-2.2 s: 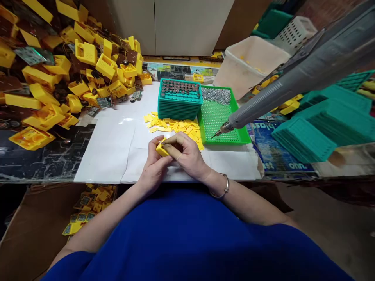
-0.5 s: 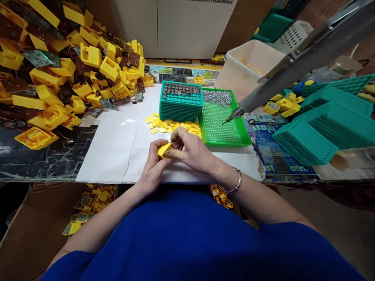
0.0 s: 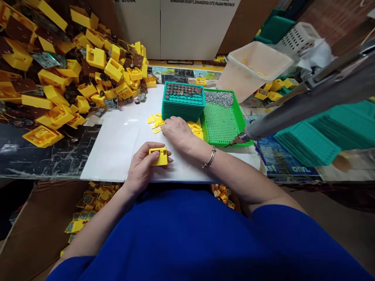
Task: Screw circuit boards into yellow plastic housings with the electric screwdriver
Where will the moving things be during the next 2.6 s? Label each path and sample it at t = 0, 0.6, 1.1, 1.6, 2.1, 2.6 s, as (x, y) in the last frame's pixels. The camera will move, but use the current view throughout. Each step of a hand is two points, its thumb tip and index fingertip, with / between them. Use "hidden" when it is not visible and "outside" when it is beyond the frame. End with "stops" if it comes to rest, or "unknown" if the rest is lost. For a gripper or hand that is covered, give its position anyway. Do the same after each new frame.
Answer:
yellow plastic housing: (159, 156) (169, 153) (178, 150) (181, 154) (187, 153) (191, 159)
small yellow battery cover: hidden (182, 147) (189, 145) (189, 150) (187, 150) hidden
left hand: (161, 152)/(162, 148) (172, 149)/(174, 144) (180, 146)/(182, 142) (186, 150)/(186, 147) (189, 155)/(193, 148) (193, 156)/(199, 149)
right hand: (165, 129)/(163, 133) (182, 149)/(181, 150) (190, 147)/(188, 148) (192, 155)/(187, 157) (190, 153)/(189, 151) unknown

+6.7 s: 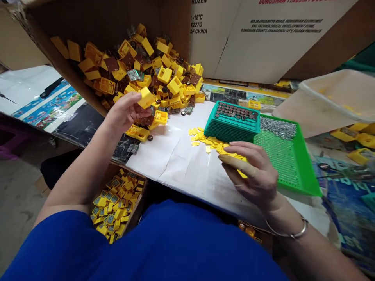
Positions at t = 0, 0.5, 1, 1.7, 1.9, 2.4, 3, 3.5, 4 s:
yellow plastic housing: (145, 98) (133, 65) (148, 92) (147, 107) (137, 100) (152, 100) (183, 123) (208, 176) (207, 177)
green and brown circuit board: hidden hidden hidden (160, 117) (163, 119) (171, 125) (198, 134) (221, 163) (215, 160)
yellow housing with brown circuit board: hidden (149, 104) (164, 121) (175, 130) (176, 142) (183, 145) stops
left hand: (142, 98)/(143, 98) (133, 65)/(143, 71) (142, 80)/(151, 89) (142, 98)/(149, 106) (132, 93)/(141, 99) (143, 85)/(158, 95) (181, 109)/(189, 125) (207, 185)/(206, 179) (206, 185)/(208, 169)
right hand: (224, 160)/(220, 158) (214, 158)/(207, 155) (177, 130)/(175, 113) (170, 122)/(167, 113) (170, 135)/(165, 126) (168, 136)/(164, 131) (200, 141)/(194, 137) (231, 176)/(229, 172) (230, 183)/(228, 182)

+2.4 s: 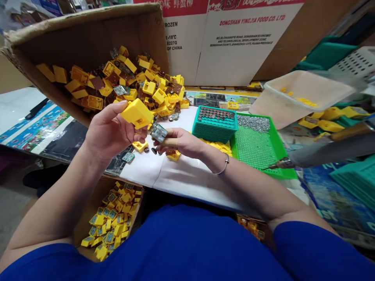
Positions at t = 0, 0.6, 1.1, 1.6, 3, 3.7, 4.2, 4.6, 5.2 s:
yellow plastic housing: (138, 114) (166, 131) (199, 176) (199, 177) (209, 167) (210, 180) (208, 169) (206, 166) (210, 171)
green and brown circuit board: (159, 133) (184, 138) (210, 162) (204, 160) hidden hidden (225, 177) (214, 184) (210, 172)
left hand: (128, 102)/(143, 109) (162, 120)/(172, 132) (200, 185)/(198, 179) (199, 185)/(199, 169) (221, 176)/(209, 161) (210, 182)/(215, 170) (217, 176)/(214, 163) (213, 171)/(212, 161) (208, 172)/(216, 162)
right hand: (158, 144)/(154, 139) (186, 144)/(181, 141) (220, 173)/(218, 170) (221, 180)/(220, 179) (216, 171)/(213, 173) (221, 175)/(212, 173) (219, 181)/(216, 169) (219, 187)/(216, 182) (215, 169)/(211, 168)

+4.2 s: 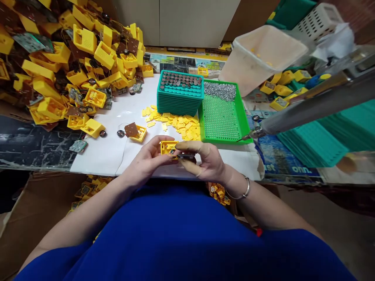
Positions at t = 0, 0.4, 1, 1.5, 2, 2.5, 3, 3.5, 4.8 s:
yellow plastic housing: (169, 149) (166, 146) (171, 151) (171, 151) (170, 148) (173, 151) (194, 151) stops
green and brown circuit board: (185, 155) (174, 165) (172, 152) (171, 151) (171, 149) (173, 151) (194, 151) stops
grey electric screwdriver: (316, 103) (316, 103) (316, 103) (316, 103) (316, 103) (316, 103) (336, 42) (313, 77) (312, 93)
left hand: (177, 156)/(176, 142) (173, 151)/(173, 140) (169, 152)/(178, 140) (170, 152)/(177, 139) (173, 154)/(178, 139) (173, 148)/(178, 139) (195, 151)/(199, 145) (198, 147)/(202, 143) (196, 150)/(202, 143)
right hand: (180, 160)/(174, 149) (180, 167)/(174, 163) (176, 148)/(172, 148) (174, 148)/(170, 148) (174, 147)/(173, 148) (190, 142)/(193, 139) (262, 80)/(261, 70) (259, 95)/(234, 100) (241, 116)/(219, 116)

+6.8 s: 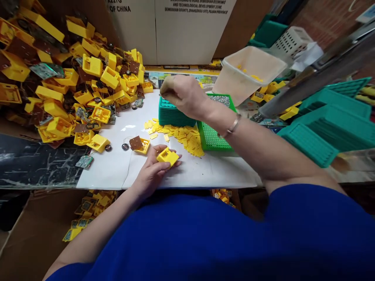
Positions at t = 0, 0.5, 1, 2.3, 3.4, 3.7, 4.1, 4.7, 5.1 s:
yellow plastic housing: (168, 158) (168, 156) (173, 158) (165, 155) (161, 163) (170, 165) (179, 161) (188, 162) (195, 158)
grey electric screwdriver: (322, 82) (322, 82) (322, 82) (322, 82) (322, 82) (322, 82) (322, 82) (346, 107) (335, 80)
small yellow battery cover: hidden hidden hidden hidden (174, 156) (177, 160) (183, 157) hidden hidden
left hand: (172, 163)/(166, 149) (176, 163)/(168, 146) (175, 157)/(172, 149) (173, 164)/(169, 147) (164, 158)/(165, 154) (173, 158)/(174, 155) (182, 163)/(183, 152) (187, 158)/(194, 155) (204, 156)/(199, 154)
right hand: (163, 100)/(161, 104) (171, 153)/(171, 153) (189, 119)/(186, 121) (169, 156)/(172, 156) (175, 158)/(173, 158) (181, 165)/(177, 167) (186, 159)/(181, 154) (301, 114)/(257, 120) (291, 96)/(271, 104)

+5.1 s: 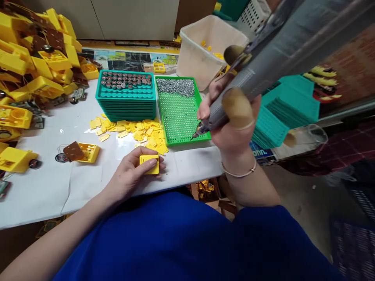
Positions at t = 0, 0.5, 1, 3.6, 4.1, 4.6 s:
yellow housing with brown circuit board: (82, 152) (82, 152) (82, 152) (82, 152) (81, 157) (79, 162)
grey electric screwdriver: (281, 55) (244, 77) (254, 68) (204, 111) hidden hidden
left hand: (158, 160)/(156, 157) (157, 158)/(157, 156) (152, 157)/(157, 151) (78, 215)/(90, 210) (109, 189)/(115, 189) (67, 181)/(78, 164)
right hand: (232, 80)/(218, 92) (197, 101)/(189, 106) (196, 98)/(192, 104) unknown

